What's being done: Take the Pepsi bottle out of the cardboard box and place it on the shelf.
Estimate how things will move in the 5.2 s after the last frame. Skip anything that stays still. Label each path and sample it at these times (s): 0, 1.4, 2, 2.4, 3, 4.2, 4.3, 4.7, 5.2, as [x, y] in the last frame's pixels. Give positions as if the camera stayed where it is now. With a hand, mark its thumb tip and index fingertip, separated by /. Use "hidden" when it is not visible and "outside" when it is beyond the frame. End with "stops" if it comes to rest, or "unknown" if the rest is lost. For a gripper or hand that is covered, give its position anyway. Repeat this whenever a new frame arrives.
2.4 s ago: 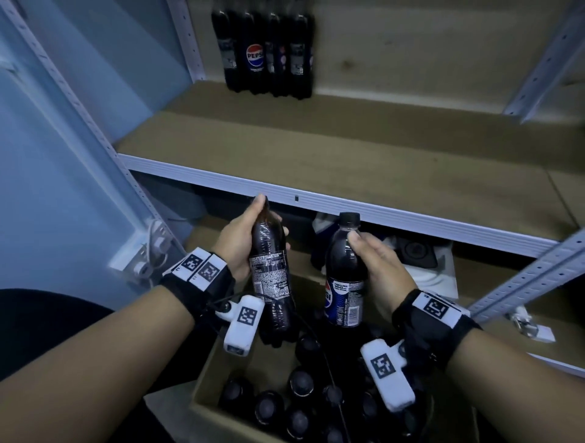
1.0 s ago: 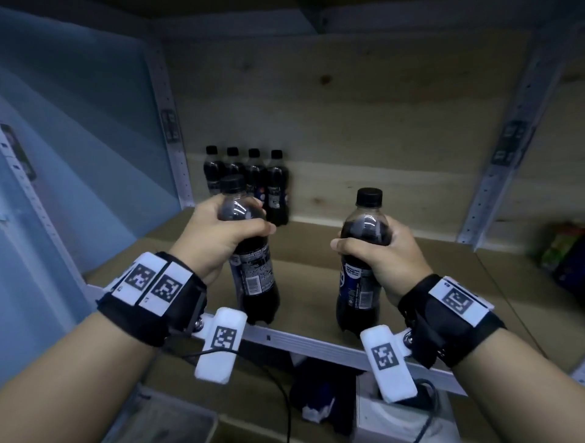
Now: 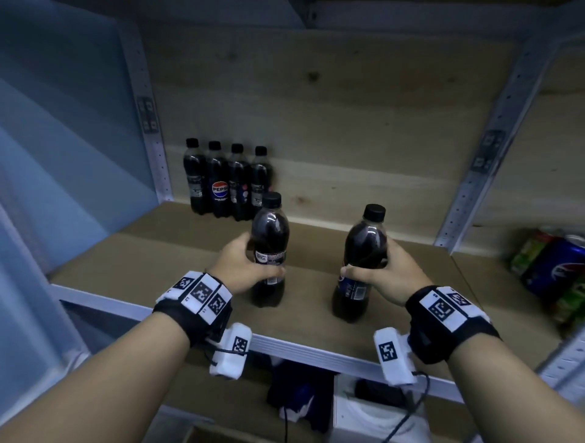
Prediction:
Pepsi bottle with black cap: [270, 251] [285, 200] [285, 193] [281, 189] [283, 188] [281, 240] stops
Pepsi bottle with black cap: [361, 265] [319, 205] [313, 197] [308, 193] [304, 190] [307, 255] stops
left hand: [283, 271]/[270, 245] [294, 217]/[279, 200] [289, 211]/[257, 194] [288, 204]/[253, 194] [292, 204]/[249, 189] outside/[246, 411] outside outside outside
right hand: [342, 270]/[355, 240] [307, 213]/[319, 202] [305, 210]/[323, 195] [302, 205]/[320, 196] [297, 205]/[317, 197] outside/[313, 404] outside/[306, 437] outside outside

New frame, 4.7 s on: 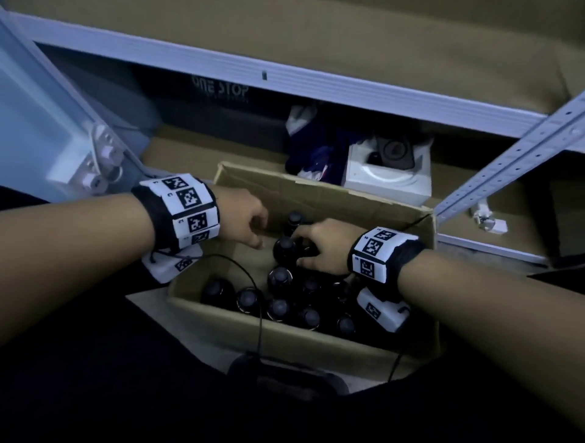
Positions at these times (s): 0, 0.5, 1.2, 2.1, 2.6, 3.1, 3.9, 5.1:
Pepsi bottle with black cap: [218, 292] [218, 292] [218, 292] hidden hidden [242, 282] [262, 178] outside
Pepsi bottle with black cap: [249, 301] [250, 290] [257, 284] [335, 254] [354, 237] [357, 218] [387, 173] outside
left hand: [265, 244]/[262, 225] [251, 250]/[237, 241] [228, 282]/[217, 266] unknown
right hand: [298, 261]/[294, 240] [255, 300]/[246, 278] [262, 303]/[256, 282] [319, 245]/[313, 226] [331, 225]/[326, 212] [334, 199]/[332, 192] [338, 160]/[342, 153] outside

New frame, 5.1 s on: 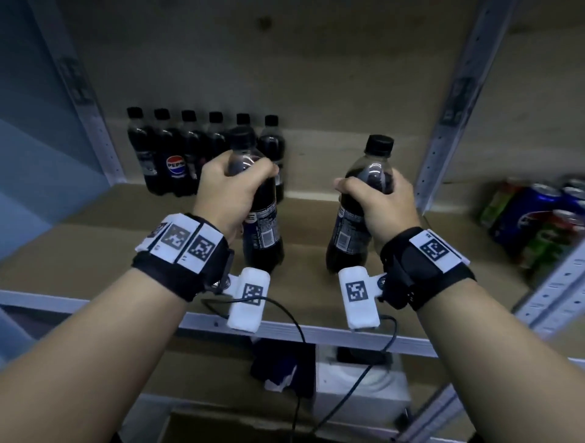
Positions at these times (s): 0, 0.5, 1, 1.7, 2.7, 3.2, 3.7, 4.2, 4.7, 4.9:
Pepsi bottle with black cap: [256, 206] [280, 216] [285, 215] [297, 178] [294, 164] [296, 162] [297, 160] [295, 167] stops
Pepsi bottle with black cap: [360, 208] [355, 218] [349, 219] [326, 180] [318, 163] [322, 163] [323, 162] [322, 169] stops
left hand: [275, 167]/[268, 169] [304, 183]/[289, 181] [288, 245]/[271, 211] [304, 203]/[286, 181] [302, 187]/[254, 159] [307, 185]/[260, 163] [308, 184]/[260, 162] [283, 209]/[269, 185] [246, 375]/[217, 356] outside/[214, 432]
right hand: [334, 182]/[352, 178] [330, 198]/[347, 190] [335, 238]/[355, 209] [317, 196]/[336, 181] [309, 174]/[329, 169] [313, 180]/[332, 169] [316, 182]/[335, 169] [334, 211]/[342, 186] [303, 364]/[310, 327] outside/[284, 413]

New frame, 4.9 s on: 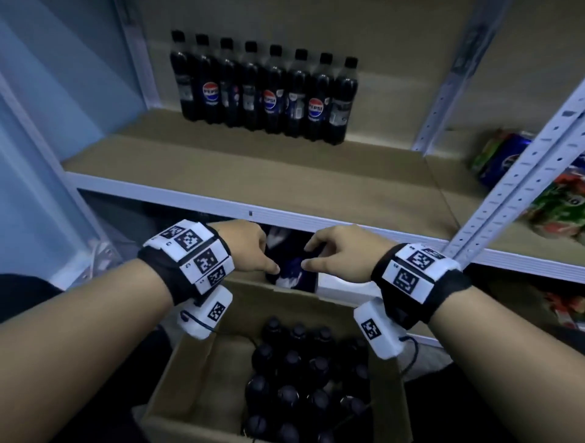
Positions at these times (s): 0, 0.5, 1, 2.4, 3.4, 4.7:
Pepsi bottle with black cap: [272, 331] [272, 331] [272, 324] [256, 308] [276, 183] [356, 139]
Pepsi bottle with black cap: [298, 337] [298, 337] [298, 331] [316, 320] [356, 207] [400, 151]
left hand: [281, 268]/[258, 261] [277, 337]/[262, 324] [280, 334]/[265, 321] [265, 303]/[250, 290] [310, 162]/[291, 158] [367, 152]/[356, 132]
right hand: [300, 260]/[307, 251] [292, 341]/[296, 331] [296, 341]/[300, 327] [315, 308]/[323, 299] [335, 165]/[346, 172] [386, 139]/[408, 129]

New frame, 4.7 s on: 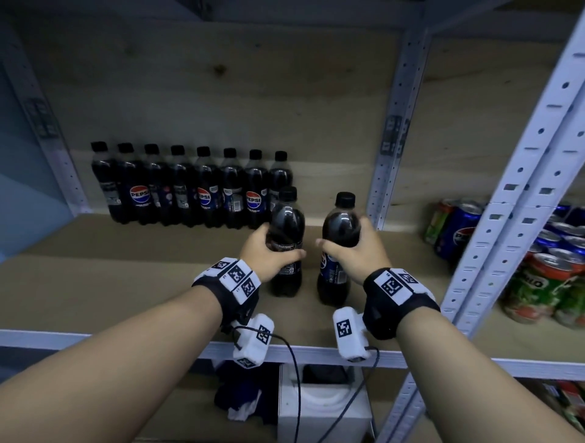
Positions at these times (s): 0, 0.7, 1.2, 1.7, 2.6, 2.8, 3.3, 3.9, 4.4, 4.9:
Pepsi bottle with black cap: [286, 242] [296, 226] [298, 206] [302, 199] [304, 190] stops
Pepsi bottle with black cap: [338, 249] [329, 230] [324, 208] [323, 197] [323, 192] [324, 192] [333, 185] stops
left hand: [302, 254]/[287, 232] [304, 251]/[287, 227] [305, 226]/[287, 211] [308, 220]/[284, 207] [315, 208]/[265, 194] [311, 210]/[271, 188] [278, 233]/[265, 216] outside/[180, 414] outside outside
right hand: [316, 241]/[340, 227] [320, 243]/[339, 223] [315, 219]/[333, 204] [317, 210]/[331, 195] [323, 209]/[339, 198] [324, 209]/[338, 200] [304, 217]/[316, 204] outside/[250, 410] outside outside

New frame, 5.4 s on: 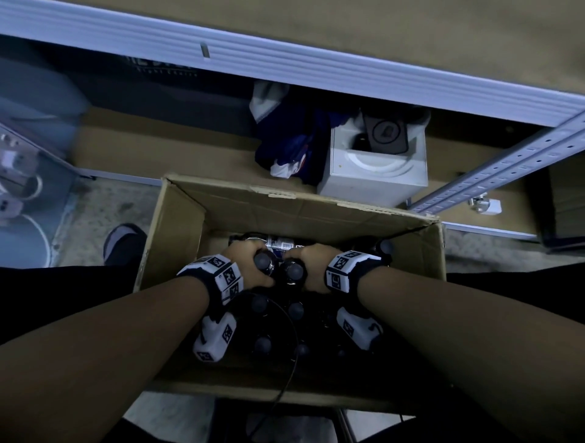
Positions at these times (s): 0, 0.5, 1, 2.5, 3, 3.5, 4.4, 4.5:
Pepsi bottle with black cap: [264, 264] [262, 266] [233, 238] outside outside outside outside outside
Pepsi bottle with black cap: [293, 272] [306, 278] [365, 256] outside outside outside outside outside
left hand: [275, 281]/[268, 258] [256, 292]/[271, 258] [226, 255]/[251, 205] outside outside outside outside outside
right hand: [299, 283]/[284, 265] [312, 301]/[292, 260] [365, 256]/[370, 227] outside outside outside outside outside

